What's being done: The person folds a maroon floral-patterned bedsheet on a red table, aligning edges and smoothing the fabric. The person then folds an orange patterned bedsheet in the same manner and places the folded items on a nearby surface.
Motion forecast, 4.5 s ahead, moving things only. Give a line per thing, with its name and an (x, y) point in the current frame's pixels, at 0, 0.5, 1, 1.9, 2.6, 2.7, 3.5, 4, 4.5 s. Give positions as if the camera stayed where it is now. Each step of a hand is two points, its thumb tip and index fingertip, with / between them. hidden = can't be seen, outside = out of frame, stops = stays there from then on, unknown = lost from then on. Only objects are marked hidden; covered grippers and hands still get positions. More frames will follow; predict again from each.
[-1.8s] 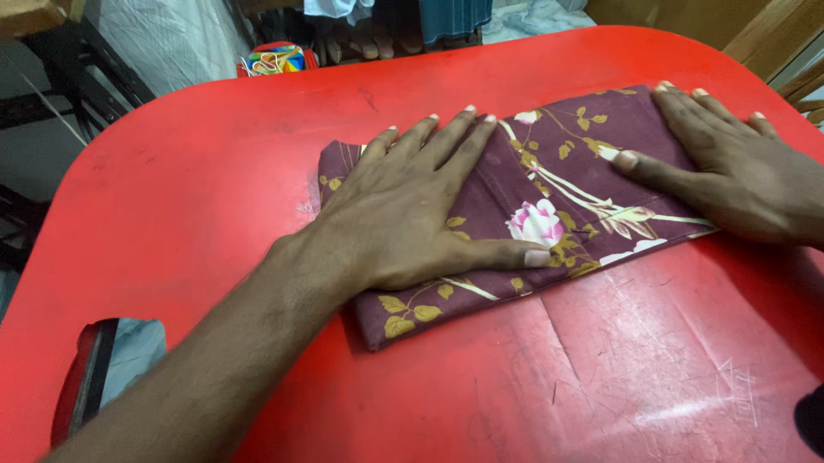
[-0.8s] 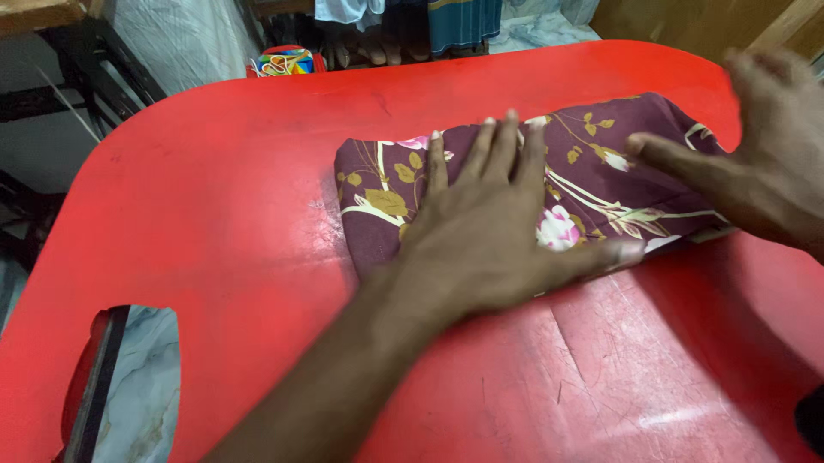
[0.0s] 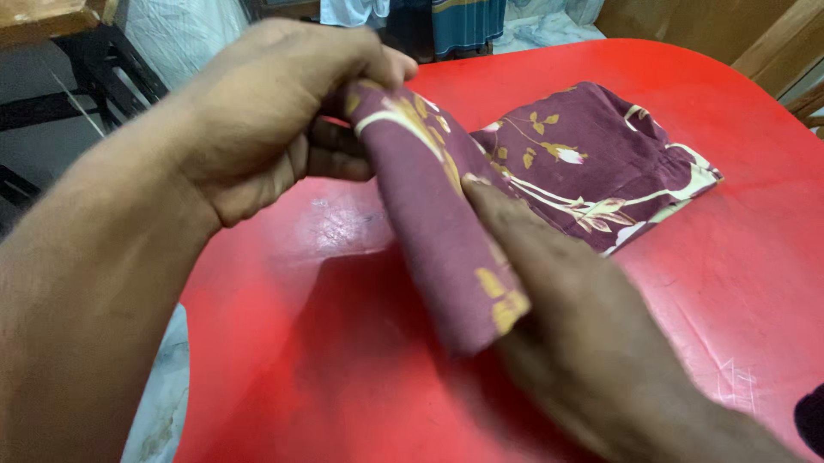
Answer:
maroon floral cloth: (528, 193) (625, 113) (597, 162) (600, 168) (531, 220) (539, 223) (541, 213) (541, 228) (525, 143)
left hand: (373, 52)/(387, 87) (510, 90)/(506, 79) (536, 104)/(513, 74) (548, 128)/(567, 90) (541, 113)/(506, 124) (546, 115)/(517, 115) (580, 201)/(533, 119) (465, 159)/(376, 119) (521, 99)/(473, 52)
right hand: (460, 306)/(483, 180) (658, 112)/(603, 83) (667, 165)/(645, 149) (634, 203)/(727, 101) (583, 87)/(588, 108) (568, 95)/(568, 119) (555, 178)/(553, 120) (563, 181)/(600, 141) (630, 126)/(637, 99)

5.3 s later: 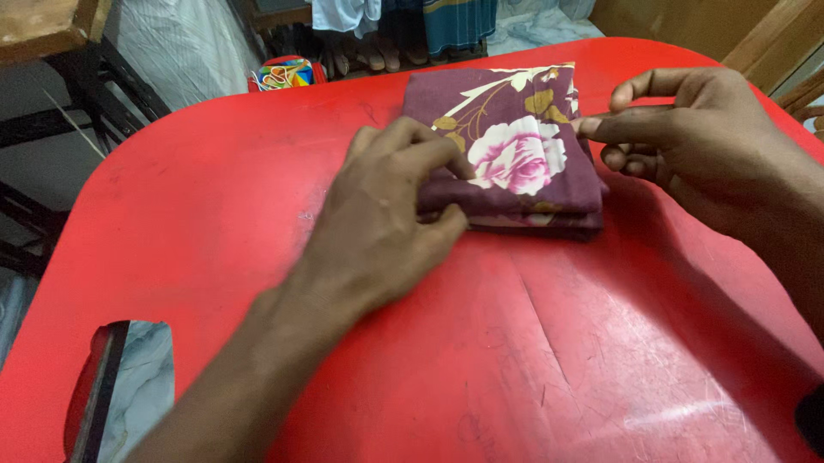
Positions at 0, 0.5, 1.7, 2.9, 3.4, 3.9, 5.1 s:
maroon floral cloth: (505, 148) (481, 148) (454, 140) (474, 153) (477, 166) (477, 167) (468, 165)
left hand: (450, 217)/(456, 176) (518, 163)/(484, 109) (517, 177)/(503, 110) (554, 235)/(556, 200) (370, 191)/(366, 140) (354, 192)/(358, 180) (576, 226)/(547, 118)
right hand: (596, 118)/(608, 107) (526, 147)/(526, 64) (567, 119)/(548, 88) (583, 121)/(572, 105) (589, 133)/(569, 109) (596, 134)/(594, 137) (570, 147)/(550, 123)

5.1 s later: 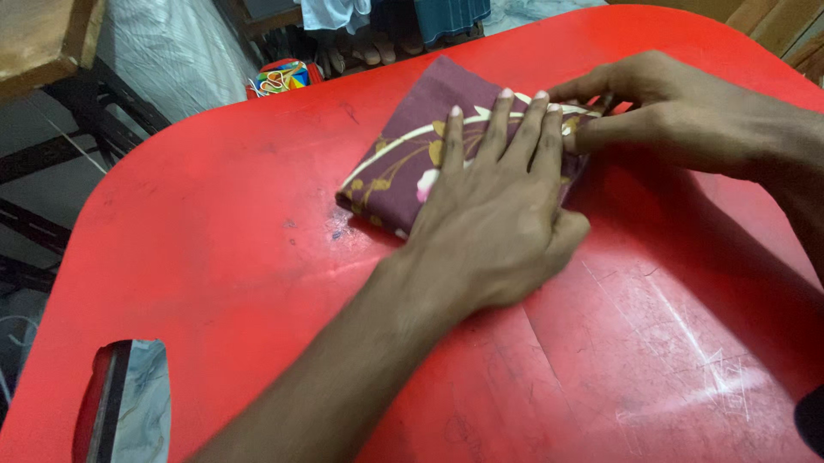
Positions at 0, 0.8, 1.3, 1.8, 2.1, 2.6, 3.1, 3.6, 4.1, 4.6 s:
maroon floral cloth: (461, 157) (500, 107) (488, 165) (476, 200) (470, 147) (301, 263) (93, 213) (105, 152) (154, 173) (90, 251)
left hand: (574, 212)/(537, 102) (383, 140)/(402, 101) (416, 145)/(337, 119) (404, 150)/(387, 117) (354, 95)/(370, 86) (120, 230)/(208, 204) (56, 218)/(68, 198) (49, 179)/(23, 146) (138, 171)/(51, 107) (152, 229)/(77, 188)
right hand: (564, 129)/(544, 106) outside (537, 143)/(556, 66) (510, 148)/(514, 119) (549, 46)/(494, 82) (365, 156)/(333, 159) (177, 149)/(187, 153) (209, 154)/(207, 85) (231, 192)/(212, 118) (264, 157)/(244, 75)

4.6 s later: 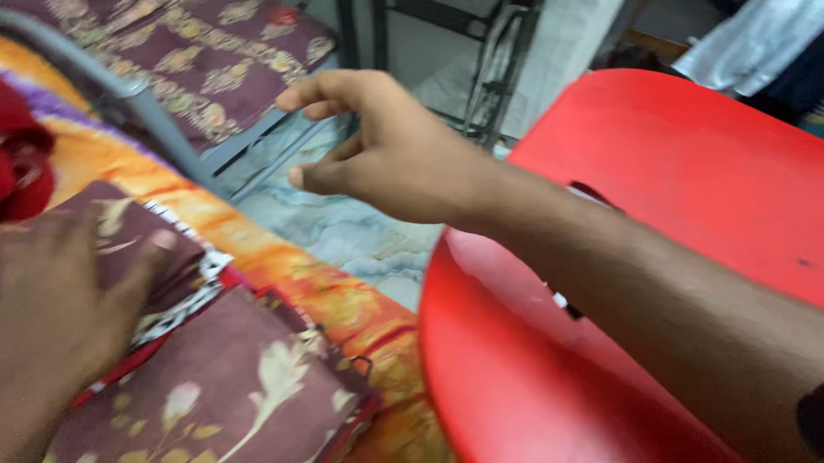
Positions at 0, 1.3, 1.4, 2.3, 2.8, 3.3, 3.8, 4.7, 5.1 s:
orange patterned cloth: hidden (517, 94) (519, 66) (562, 43) outside (448, 31) (513, 121) (453, 129) (459, 143)
left hand: (178, 236)/(114, 191) (563, 51)/(535, 54) (568, 65)/(544, 51) outside outside outside (317, 85)/(329, 99) (285, 152)/(263, 109) (301, 167)/(311, 176)
right hand: (299, 179)/(289, 108) (543, 87)/(539, 60) (552, 105)/(551, 77) outside outside outside (773, 60)/(770, 60) (631, 117)/(638, 87) (643, 126)/(633, 123)

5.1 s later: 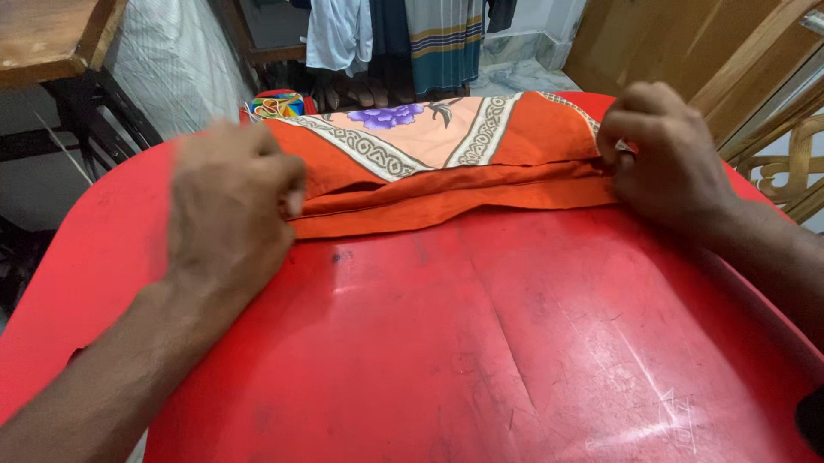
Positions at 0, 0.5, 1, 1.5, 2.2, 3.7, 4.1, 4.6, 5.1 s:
orange patterned cloth: (444, 161) (434, 158) (432, 158) (450, 123) (443, 155) (432, 174) (422, 164) (442, 167) (447, 162)
left hand: (287, 182)/(298, 191) (280, 192)/(308, 172) (254, 201)/(276, 158) (278, 137)/(287, 118) (265, 182)/(273, 170) (250, 272)/(211, 218) (208, 235)/(166, 185) (303, 226)/(178, 250) (316, 222)/(167, 177)
right hand: (616, 149)/(607, 145) (575, 185)/(538, 145) (595, 180)/(578, 148) (606, 122)/(603, 82) (599, 156)/(610, 133) (340, 192)/(371, 184) (357, 161)/(370, 160) (348, 151)/(365, 155) (387, 165)/(396, 162)

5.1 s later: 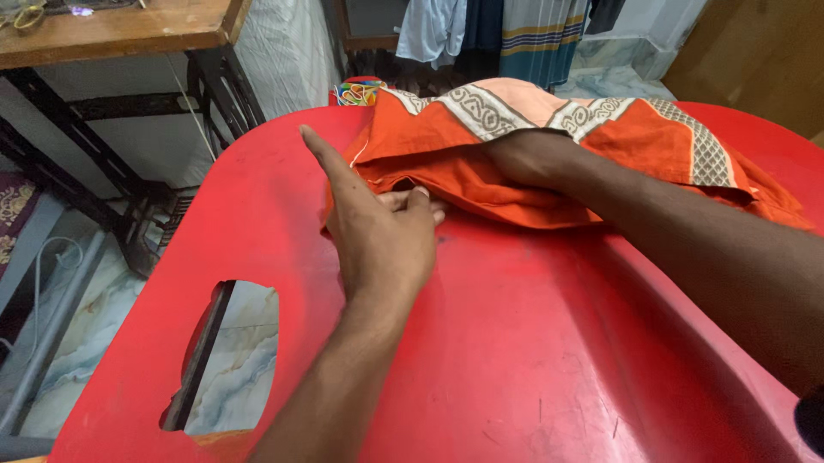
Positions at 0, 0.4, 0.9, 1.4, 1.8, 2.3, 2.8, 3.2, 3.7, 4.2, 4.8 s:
orange patterned cloth: (547, 152) (554, 153) (553, 149) (547, 150) (546, 160) (507, 159) (520, 150) (551, 145) (548, 193) (532, 198) (529, 199)
left hand: (419, 194)/(295, 135) (429, 216)/(378, 153) (395, 201)/(376, 176) (326, 168)/(312, 154) (325, 209)/(305, 175) (311, 201)/(277, 150) (655, 400)/(600, 247) (604, 251)/(552, 159) (541, 390)/(505, 268) (543, 286)/(541, 219) (412, 249)/(376, 273)
right hand: (476, 149)/(482, 148) (491, 143)/(492, 141) (475, 153)/(476, 148) (465, 154)/(481, 134) (480, 148)/(501, 157) (517, 155)/(524, 152) (530, 136)/(530, 131) (539, 134)/(553, 125) (534, 209)/(554, 191) (589, 218)/(583, 196) (677, 246)/(696, 237)

